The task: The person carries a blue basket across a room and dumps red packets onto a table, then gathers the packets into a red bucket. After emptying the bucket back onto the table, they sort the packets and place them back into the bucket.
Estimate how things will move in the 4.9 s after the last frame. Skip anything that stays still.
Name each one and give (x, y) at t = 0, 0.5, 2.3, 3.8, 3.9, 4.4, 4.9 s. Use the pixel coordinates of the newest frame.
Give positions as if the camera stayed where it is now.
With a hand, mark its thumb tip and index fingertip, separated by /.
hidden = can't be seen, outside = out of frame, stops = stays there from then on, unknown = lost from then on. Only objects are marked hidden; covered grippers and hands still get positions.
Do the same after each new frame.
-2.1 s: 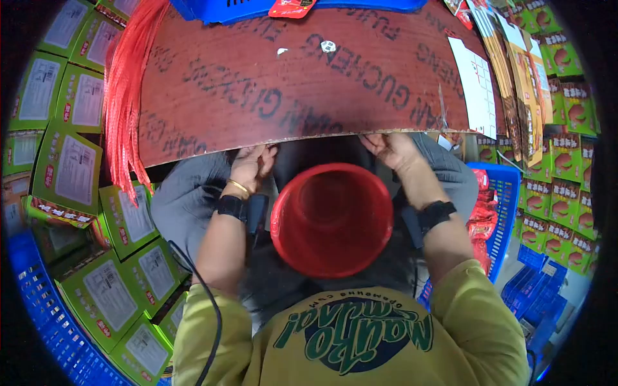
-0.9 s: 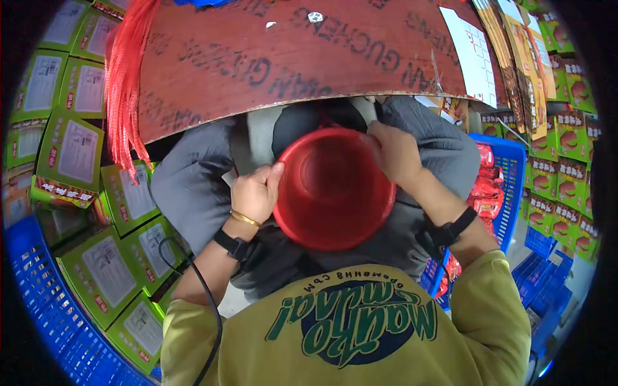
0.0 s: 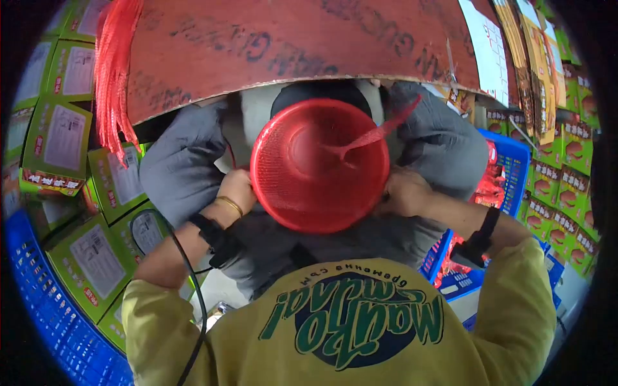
red plastic bucket: (320, 166) (319, 156) (305, 177) stops
left hand: (263, 184)/(265, 179) (268, 159)/(265, 159) unknown
right hand: (381, 211)/(378, 200) (366, 179)/(359, 170) unknown

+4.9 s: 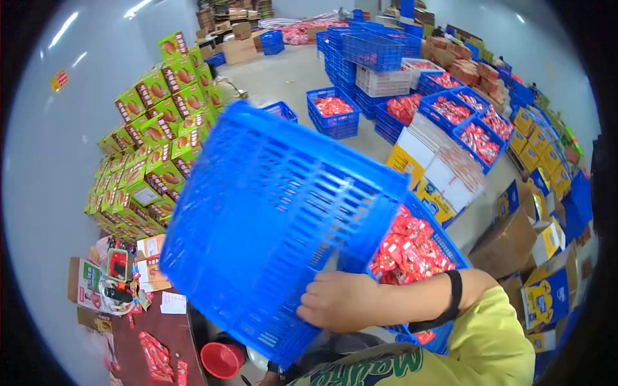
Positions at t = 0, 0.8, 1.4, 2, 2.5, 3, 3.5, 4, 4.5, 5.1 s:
blue plastic basket: (275, 232) (306, 157) (372, 133) (360, 87) (321, 34) (298, 66) stops
blue plastic basket: (410, 251) (410, 251) (410, 251) (410, 251) (410, 251) (410, 251) (410, 251) (409, 276) (408, 271) (401, 278)
pile of red packets: (408, 249) (408, 249) (408, 249) (408, 249) (408, 249) (408, 249) (408, 249) (420, 269) (418, 263) (408, 276)
left hand: (269, 334)/(288, 333) (274, 208)/(289, 211) (323, 161)/(328, 168) (339, 107)/(345, 110) (297, 49)/(301, 50) (335, 117)/(335, 118) (378, 195)/(369, 202) (387, 225)/(382, 226) (382, 225)/(372, 228) (387, 232)/(379, 234)
right hand: (322, 320)/(317, 313) (314, 188)/(306, 181) (372, 123)/(376, 122) (358, 78)/(362, 77) (322, 30)/(327, 31) (362, 169)/(362, 172) (325, 229)/(325, 227) (397, 315)/(395, 324) (424, 319)/(430, 323) (447, 325)/(447, 331)

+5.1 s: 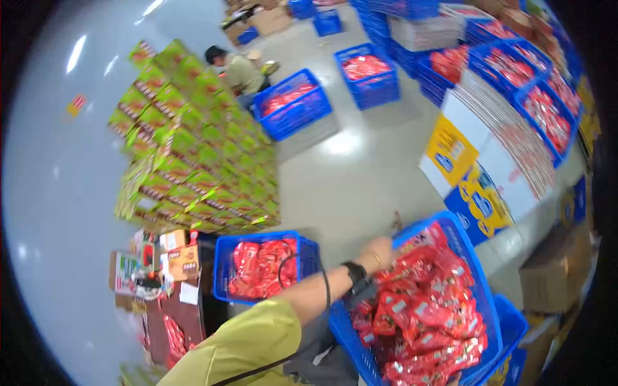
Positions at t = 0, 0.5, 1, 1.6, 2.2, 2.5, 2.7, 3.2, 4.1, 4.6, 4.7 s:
blue plastic basket: (420, 309) (351, 312) (232, 314) (132, 339) (99, 315) (106, 323) (119, 346) (130, 345) (151, 343) stops
pile of red packets: (425, 314) (373, 310) (260, 304) (160, 335) (138, 316) (143, 325) (173, 343) stops
left hand: (401, 251)/(391, 251) (269, 296)/(269, 298) (173, 338)/(180, 343) (129, 383)/(132, 385) (100, 314)/(97, 314) (105, 318)/(100, 316) (122, 333)/(116, 333) (200, 351)/(191, 353) (201, 354)/(194, 361) (198, 359)/(196, 360) (197, 359)/(195, 360)
right hand: (461, 376)/(459, 380) (443, 316)/(441, 322) (284, 245)/(284, 254) (118, 279)/(120, 280) (138, 310)/(147, 318) (145, 306)/(151, 310) (137, 309)/(141, 313) (148, 314)/(152, 315) (197, 336)/(191, 332) (191, 328)/(182, 323) (193, 330)/(184, 326)

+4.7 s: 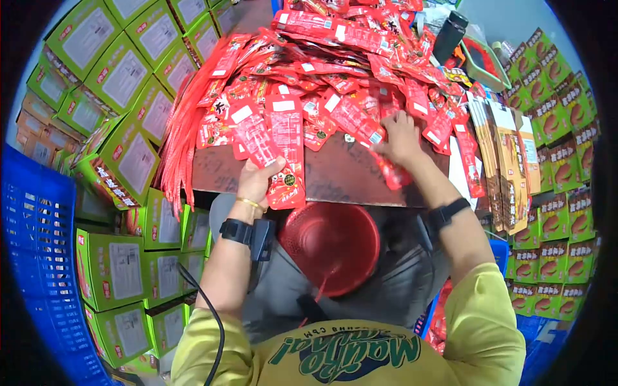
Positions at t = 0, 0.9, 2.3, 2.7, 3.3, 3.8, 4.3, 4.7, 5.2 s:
handful of red packets: (273, 147) (333, 226) hidden hidden hidden hidden hidden hidden hidden
handful of red packets: (365, 130) (358, 201) hidden hidden hidden hidden hidden hidden hidden
handful of red packets: hidden hidden (227, 110) (263, 179) (298, 219) (315, 234) stops
handful of red packets: hidden hidden (244, 83) (376, 162) hidden hidden hidden hidden hidden
left hand: (283, 160)/(278, 147) (329, 278)/(328, 275) (226, 122)/(212, 112) (301, 220)/(297, 211) (326, 260)/(327, 252) (317, 261)/(309, 265) (223, 241)/(228, 246) (310, 302)/(306, 301) (321, 306)/(318, 297)
right hand: (374, 151)/(384, 124) (353, 235)/(358, 230) (254, 81)/(245, 73) (390, 182)/(402, 162) (439, 283)/(443, 269) (373, 270)/(382, 262) (379, 259)/(382, 255) (463, 275)/(455, 271) (380, 302)/(376, 301)

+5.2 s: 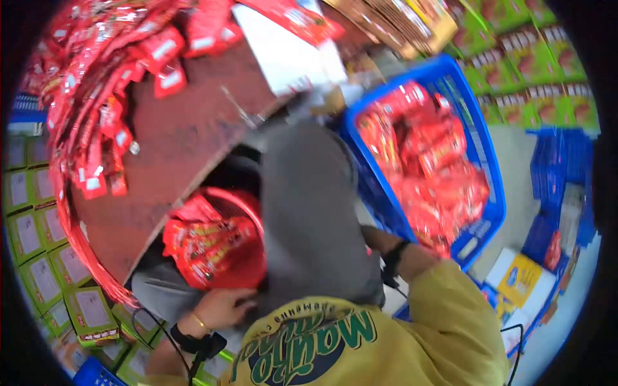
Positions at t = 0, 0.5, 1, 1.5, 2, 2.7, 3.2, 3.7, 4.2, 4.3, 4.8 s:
handful of red packets: hidden hidden hidden (172, 106) (188, 102) (183, 253) hidden hidden hidden hidden hidden
handful of red packets: hidden hidden hidden hidden hidden hidden (75, 145) (100, 175) (140, 169) (194, 227) hidden
handful of red packets: hidden hidden hidden hidden hidden hidden hidden (99, 221) (97, 296) (167, 261) hidden
left hand: (253, 303)/(249, 291) (144, 202)/(140, 191) (88, 113)/(76, 107) (121, 215)/(110, 205) (127, 180)/(125, 173) (184, 288)/(179, 284) (113, 240)/(97, 229) (102, 233)/(94, 222) (115, 308)/(108, 299) (190, 279)/(173, 270) (176, 257)/(182, 251)
right hand: (339, 227)/(338, 224) (341, 209)/(344, 202) (134, 77)/(133, 23) (170, 123)/(156, 75) (194, 120)/(199, 106) (199, 246)/(177, 219) (83, 155)/(89, 130) (106, 195)/(114, 169) (177, 236)/(170, 206) (204, 259)/(190, 233) (240, 201)/(243, 198)

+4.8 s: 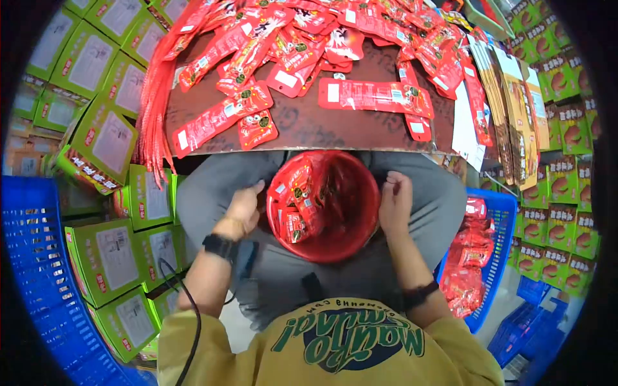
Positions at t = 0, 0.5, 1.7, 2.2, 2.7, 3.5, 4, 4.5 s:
red mesh bag: (323, 206) (317, 208) (336, 238) (352, 229) (497, 299) (457, 231) hidden hidden
left hand: (269, 182)/(276, 182) (275, 185)/(284, 185) (299, 229)/(278, 249) (326, 247)/(325, 216) (487, 336)/(492, 324) (445, 260)/(447, 257) (360, 181)/(355, 178) (167, 135)/(159, 131)
right hand: (372, 187)/(372, 187) (347, 205)/(352, 202) (402, 187)/(400, 185) (368, 237)/(366, 222) (506, 276)/(505, 268) (448, 252)/(466, 235) (434, 267)/(438, 253) (236, 113)/(220, 83)

